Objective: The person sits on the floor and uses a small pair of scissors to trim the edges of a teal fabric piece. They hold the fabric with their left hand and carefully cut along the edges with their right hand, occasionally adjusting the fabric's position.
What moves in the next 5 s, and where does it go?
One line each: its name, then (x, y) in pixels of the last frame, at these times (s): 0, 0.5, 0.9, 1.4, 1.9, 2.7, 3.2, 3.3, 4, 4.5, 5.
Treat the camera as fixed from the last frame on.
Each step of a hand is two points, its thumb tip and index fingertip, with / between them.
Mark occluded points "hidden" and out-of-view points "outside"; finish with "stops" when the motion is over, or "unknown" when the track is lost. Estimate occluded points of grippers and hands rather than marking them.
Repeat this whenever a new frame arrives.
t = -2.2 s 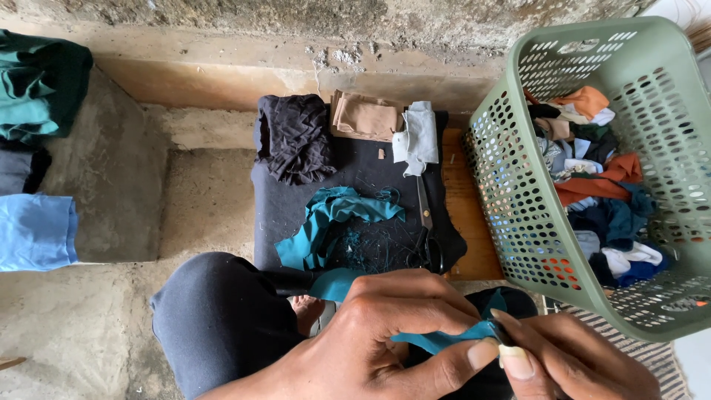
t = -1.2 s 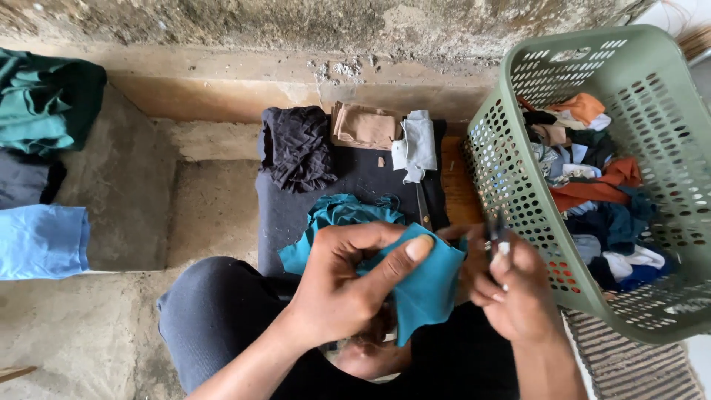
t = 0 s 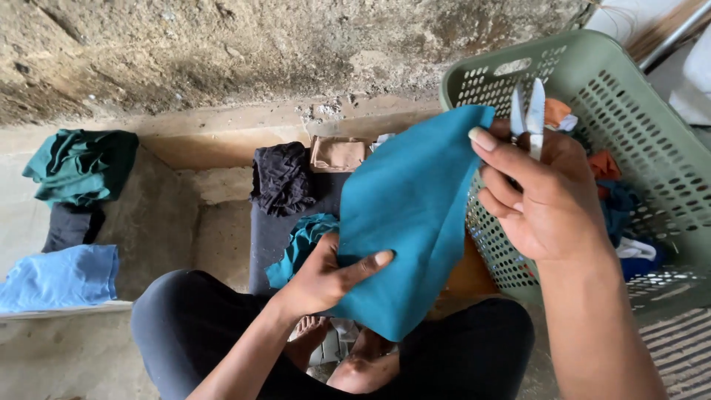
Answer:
small thread snips: (529, 124) (500, 134) (453, 224) (430, 124) (382, 121) (356, 219) (370, 212) (373, 211) (399, 199) (404, 188) (385, 165)
large teal fabric piece: (405, 222) (407, 218) (366, 259) (349, 193) (294, 154) (168, 162) (120, 221) (132, 232) (296, 248) (295, 242) (296, 241)
smaller teal fabric piece: (302, 244) (302, 244) (302, 244) (302, 244) (302, 244) (302, 244) (316, 221) (316, 219) (369, 193) (365, 190) (346, 182)
left hand: (387, 256)/(402, 231) (373, 228)/(394, 226) (365, 255)/(375, 233) (335, 231)/(341, 233) (292, 161)/(293, 179) (135, 139)/(115, 175) (85, 204)/(33, 248) (90, 224)/(34, 268) (266, 181)/(265, 189) (266, 178)/(262, 188) (311, 201)/(310, 168)
right hand: (480, 142)/(490, 141) (459, 155)/(466, 156) (425, 251)/(422, 245) (396, 132)/(409, 137) (354, 128)/(358, 130) (330, 219)/(334, 220) (289, 252)/(297, 247) (295, 243)/(303, 248) (377, 203)/(380, 204) (381, 198)/(379, 196) (369, 179)/(378, 191)

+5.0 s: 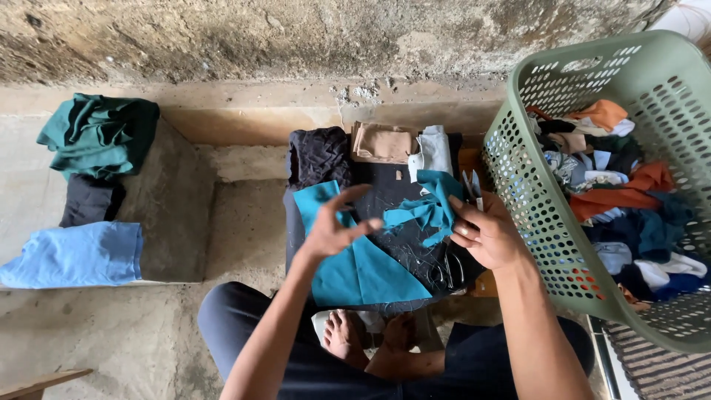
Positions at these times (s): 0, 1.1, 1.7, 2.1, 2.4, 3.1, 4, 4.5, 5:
small thread snips: (473, 191) (454, 222) (468, 254) (475, 249) (475, 242) (471, 266) (507, 294) (520, 299) (530, 286)
smaller teal fabric piece: (428, 208) hidden (563, 256) (602, 265) (645, 263) (627, 255) (566, 221) (509, 227) (506, 221)
small dark teal fabric scrap: (442, 189) (480, 232) stops
left hand: (380, 224)/(370, 185) (418, 181)/(428, 196) (346, 175)/(355, 185) (372, 215)/(338, 193) (433, 268)/(418, 288) (422, 247)/(427, 254) (460, 270)/(441, 233) (466, 286)/(438, 238) (449, 276)/(400, 215)
right hand: (454, 205)/(464, 219) (417, 235)/(421, 220) (444, 258)/(444, 269) (452, 250)/(447, 254) (448, 243)/(446, 241) (433, 277)/(435, 269) (460, 299)/(467, 283) (482, 287)/(476, 294) (487, 277)/(497, 251)

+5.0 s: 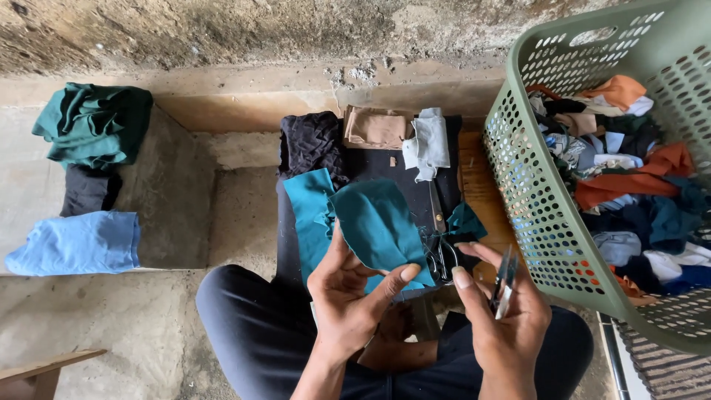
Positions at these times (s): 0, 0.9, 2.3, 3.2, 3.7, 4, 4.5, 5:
small thread snips: (503, 283) (524, 292) (567, 285) (525, 281) (529, 298) (484, 315) (488, 342) (492, 337)
smaller teal fabric piece: (380, 230) (399, 257) (380, 245) (402, 262) (377, 243) (393, 249) (405, 259) (403, 257)
left hand: (412, 273)/(362, 207) (420, 280)/(346, 213) (417, 279)/(353, 223) (435, 304)/(382, 238) (418, 287)/(354, 219) (438, 308)/(362, 217) (459, 325)/(366, 225) (460, 323)/(361, 222)
right hand: (458, 272)/(471, 245) (482, 271)/(470, 274) (519, 260)/(517, 256) (479, 264)/(474, 267) (485, 285)/(486, 273) (495, 325)/(468, 288) (495, 348)/(470, 369) (498, 342)/(468, 365)

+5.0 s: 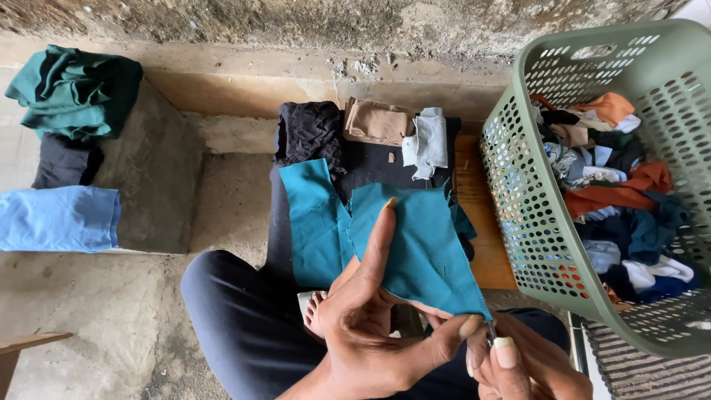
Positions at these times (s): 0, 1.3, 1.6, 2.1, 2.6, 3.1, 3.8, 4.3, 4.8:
small thread snips: (492, 333) (532, 289) (507, 299) (497, 274) (504, 281) (518, 276) (514, 264) (500, 267) (529, 200)
smaller teal fabric piece: (413, 250) (431, 257) (431, 281) (408, 268) (420, 292) (419, 314) (399, 310) (377, 307) (388, 249)
left hand: (475, 317)/(381, 211) (433, 353)/(427, 226) (415, 334)/(438, 265) (420, 300)/(420, 260) (426, 269)/(402, 302) (432, 291)/(421, 300) (414, 279)/(412, 284) (405, 290)/(402, 282) (395, 282)/(336, 274)
right hand: (500, 339)/(466, 360) (477, 265)/(505, 244) (465, 265)/(462, 265) (442, 273)/(452, 251) (460, 280)/(469, 284) (458, 262)/(473, 246) (462, 265)/(471, 233) (432, 270)/(448, 241) (454, 200)/(471, 184)

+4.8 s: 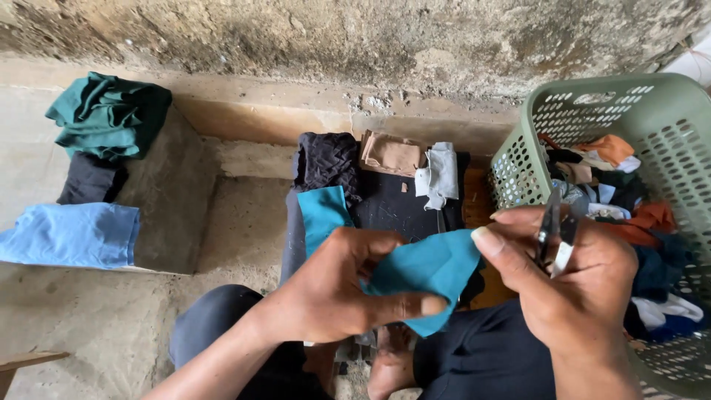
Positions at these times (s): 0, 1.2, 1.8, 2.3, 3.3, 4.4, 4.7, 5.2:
small thread snips: (555, 236) (512, 209) (501, 193) (493, 202) (493, 201) (468, 206) stops
smaller teal fabric piece: (428, 276) (417, 210) (420, 195) (412, 183) (429, 173) (412, 167) (403, 168) (407, 172)
left hand: (438, 306)/(383, 297) (421, 206)/(387, 212) (406, 205)/(418, 176) (422, 170)/(434, 148) (442, 174)/(441, 148) (428, 180)/(409, 129) (416, 190)/(404, 136) (425, 184)/(399, 143)
right hand: (485, 233)/(500, 219) (457, 206)/(468, 180) (449, 187)/(461, 163) (441, 194)/(453, 175) (448, 195)/(472, 155) (475, 217)/(470, 191) (470, 217)/(461, 190) (473, 217)/(459, 198)

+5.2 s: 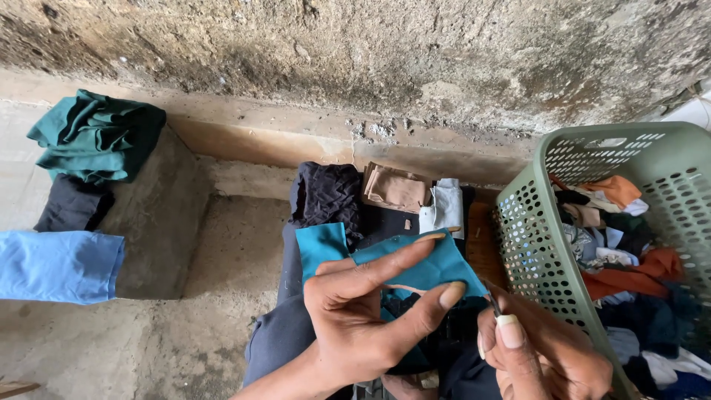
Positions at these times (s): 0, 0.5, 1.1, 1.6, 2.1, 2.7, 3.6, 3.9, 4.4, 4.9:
small thread snips: (495, 307) (491, 306) (492, 303) (490, 302) (489, 300) (490, 300) (487, 295) (488, 294) stops
left hand: (456, 292)/(428, 243) (466, 298)/(434, 236) (468, 298)/(436, 237) (465, 297)/(436, 239) (468, 294)/(434, 237) (465, 293)/(434, 236) (463, 290)/(431, 233) (463, 292)/(432, 236) (471, 297)/(442, 241) (472, 297)/(443, 244)
right hand: (507, 322)/(486, 290) (501, 317)/(487, 347) (500, 310)/(497, 363) (499, 308)/(498, 362) (499, 308)/(498, 363) (500, 307)/(477, 324) (498, 303)/(474, 294) (496, 304)/(489, 354) (497, 301)/(497, 355) (501, 301)/(495, 356)

